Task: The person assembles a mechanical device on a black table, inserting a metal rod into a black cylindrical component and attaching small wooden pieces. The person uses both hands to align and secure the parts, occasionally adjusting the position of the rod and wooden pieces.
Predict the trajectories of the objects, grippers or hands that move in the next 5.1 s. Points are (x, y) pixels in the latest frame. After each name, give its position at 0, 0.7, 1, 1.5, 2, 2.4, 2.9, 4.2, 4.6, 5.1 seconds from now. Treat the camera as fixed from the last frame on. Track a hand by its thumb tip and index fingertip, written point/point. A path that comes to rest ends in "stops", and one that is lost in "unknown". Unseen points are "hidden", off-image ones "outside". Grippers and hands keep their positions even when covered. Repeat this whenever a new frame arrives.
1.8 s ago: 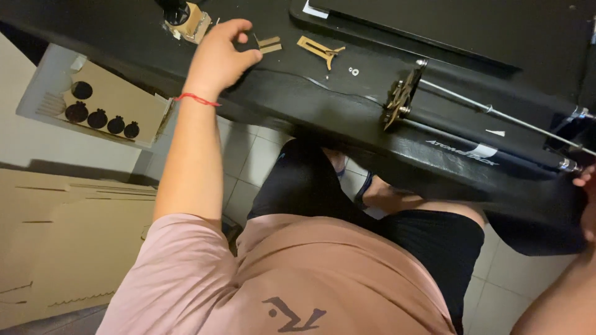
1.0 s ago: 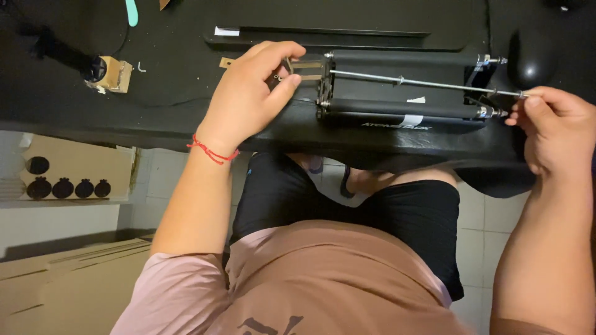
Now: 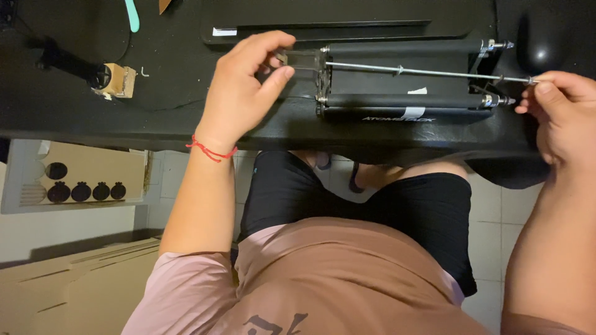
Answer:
threaded metal rod: (430, 73) (433, 72) (433, 72) (432, 73) (430, 73) (434, 74) (444, 77) (435, 78) stops
box-shaped wooden bracket: (300, 61) (295, 63) (299, 75) (318, 67) (325, 63) (335, 66) (355, 72) (340, 74) (343, 73) (353, 76)
left hand: (285, 72)/(293, 43) (284, 66)/(281, 35) (293, 63)/(307, 61) (302, 57)/(336, 52) (309, 47)/(338, 47) (322, 53)/(353, 50) (347, 53)/(378, 56) (317, 83)/(330, 59) (320, 83)/(331, 60) (333, 83)/(338, 67)

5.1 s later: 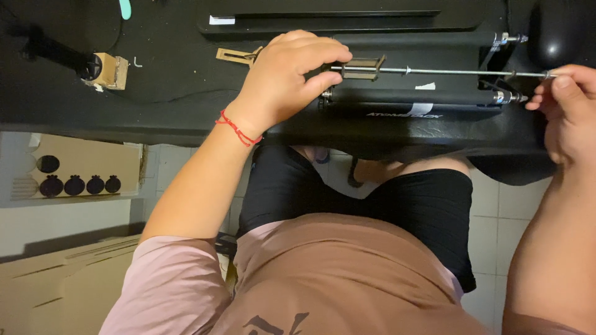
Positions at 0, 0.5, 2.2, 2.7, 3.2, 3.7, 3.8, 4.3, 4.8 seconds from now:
box-shaped wooden bracket: (361, 69) (371, 67) (375, 70) (362, 65) stops
left hand: (339, 76)/(346, 59) (311, 66)/(320, 57) (247, 82)/(246, 91) (301, 73)/(318, 69) (326, 66)/(334, 60) (321, 62)/(331, 58) (323, 66)/(328, 68) (339, 76)/(320, 83) (333, 73)/(323, 78)
right hand: (557, 81)/(555, 74) (561, 80)/(558, 77) (561, 98)/(546, 90) (549, 78)/(543, 77) stops

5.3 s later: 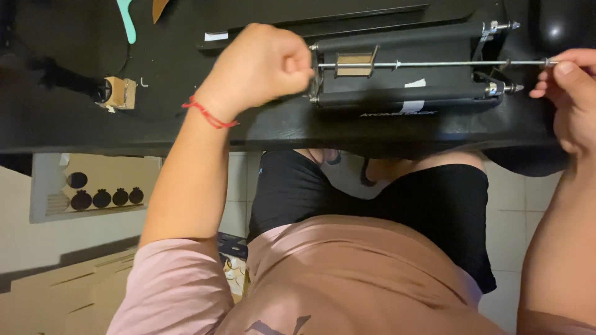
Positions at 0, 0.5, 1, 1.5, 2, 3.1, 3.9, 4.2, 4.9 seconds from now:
threaded metal rod: (436, 64) (446, 63) (455, 61) (449, 59) (447, 60) (450, 61) (449, 61) (451, 63) (444, 61)
box-shaped wooden bracket: (355, 65) (366, 64) (375, 62) (369, 60) (366, 60) (369, 60) (369, 59) (368, 62) (363, 66)
small metal nut: hidden hidden hidden (312, 71) (323, 61) (329, 63) (323, 60) (330, 65) (333, 68)
left hand: (299, 73)/(291, 79) (251, 91)/(251, 104) (254, 92)/(255, 101) (311, 74)/(305, 72) (321, 66)/(318, 60) (322, 67)/(324, 67) (317, 49)/(323, 58) (323, 62)/(323, 75) (327, 73)/(330, 72)

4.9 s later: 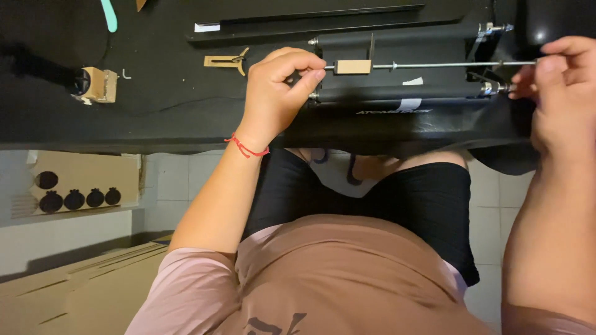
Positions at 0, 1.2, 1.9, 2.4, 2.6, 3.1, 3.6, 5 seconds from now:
threaded metal rod: (433, 64) (434, 66) (433, 66) (432, 66) (432, 66) (426, 66) stops
right hand: (549, 54)/(550, 51) (549, 60)/(548, 64) (546, 64)/(549, 62) (574, 47)/(532, 77) (544, 66)/(551, 61) (572, 48)/(526, 74) (542, 53)/(533, 76) (562, 48)/(515, 60)

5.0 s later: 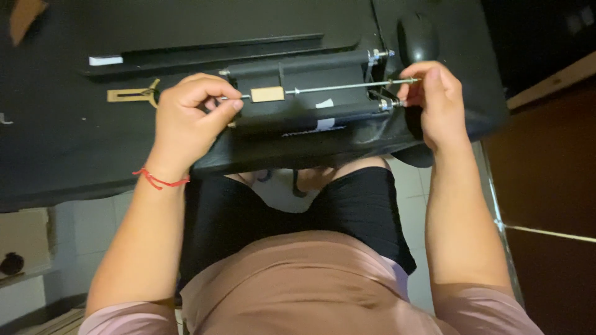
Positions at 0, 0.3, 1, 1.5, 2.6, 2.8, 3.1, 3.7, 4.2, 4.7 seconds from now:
threaded metal rod: (332, 88) (332, 90) (328, 92) (328, 92) (319, 90) stops
right hand: (433, 67)/(404, 77) (422, 72)/(409, 96) (419, 76)/(410, 77) (410, 86)/(405, 101) (418, 76)/(422, 74) (418, 71)/(414, 91) (419, 72)/(414, 90) (414, 79)/(416, 81) (417, 73)/(409, 94) (421, 71)/(409, 80)

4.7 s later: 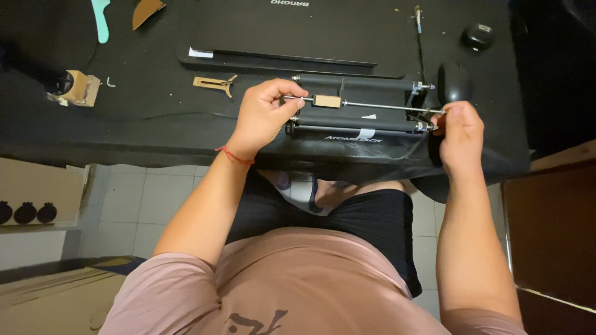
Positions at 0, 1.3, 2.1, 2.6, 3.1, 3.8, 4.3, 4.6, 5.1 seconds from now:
threaded metal rod: (365, 105) (377, 107) (376, 106) (369, 106) (362, 106) (371, 108) (372, 107) (375, 106) (380, 104)
box-shaped wooden bracket: (328, 101) (335, 104) (336, 104) (330, 103) (327, 103) (334, 105) (333, 104) (341, 103) (349, 101)
slotted Y-shaped wooden piece: (215, 84) (215, 84) (215, 84) (215, 84) (215, 84) (215, 86) (228, 82) (246, 87) (259, 95)
small metal nut: hidden (313, 103) (313, 103) (301, 102) (297, 102) (306, 104) (304, 103) (312, 101) (321, 99)
left hand: (301, 101)/(303, 96) (292, 106)/(300, 102) (289, 106)/(295, 98) (287, 102)/(294, 99) (271, 99)/(278, 98) (199, 92)/(215, 81) (219, 86)/(230, 75) (252, 89)/(251, 64) (257, 94)/(253, 80)
right hand: (454, 105)/(443, 112) (461, 106)/(458, 114) (461, 107)/(461, 112) (452, 107)/(447, 116) (444, 113)/(441, 108) (442, 117)/(438, 110) (441, 115)/(440, 114) stops

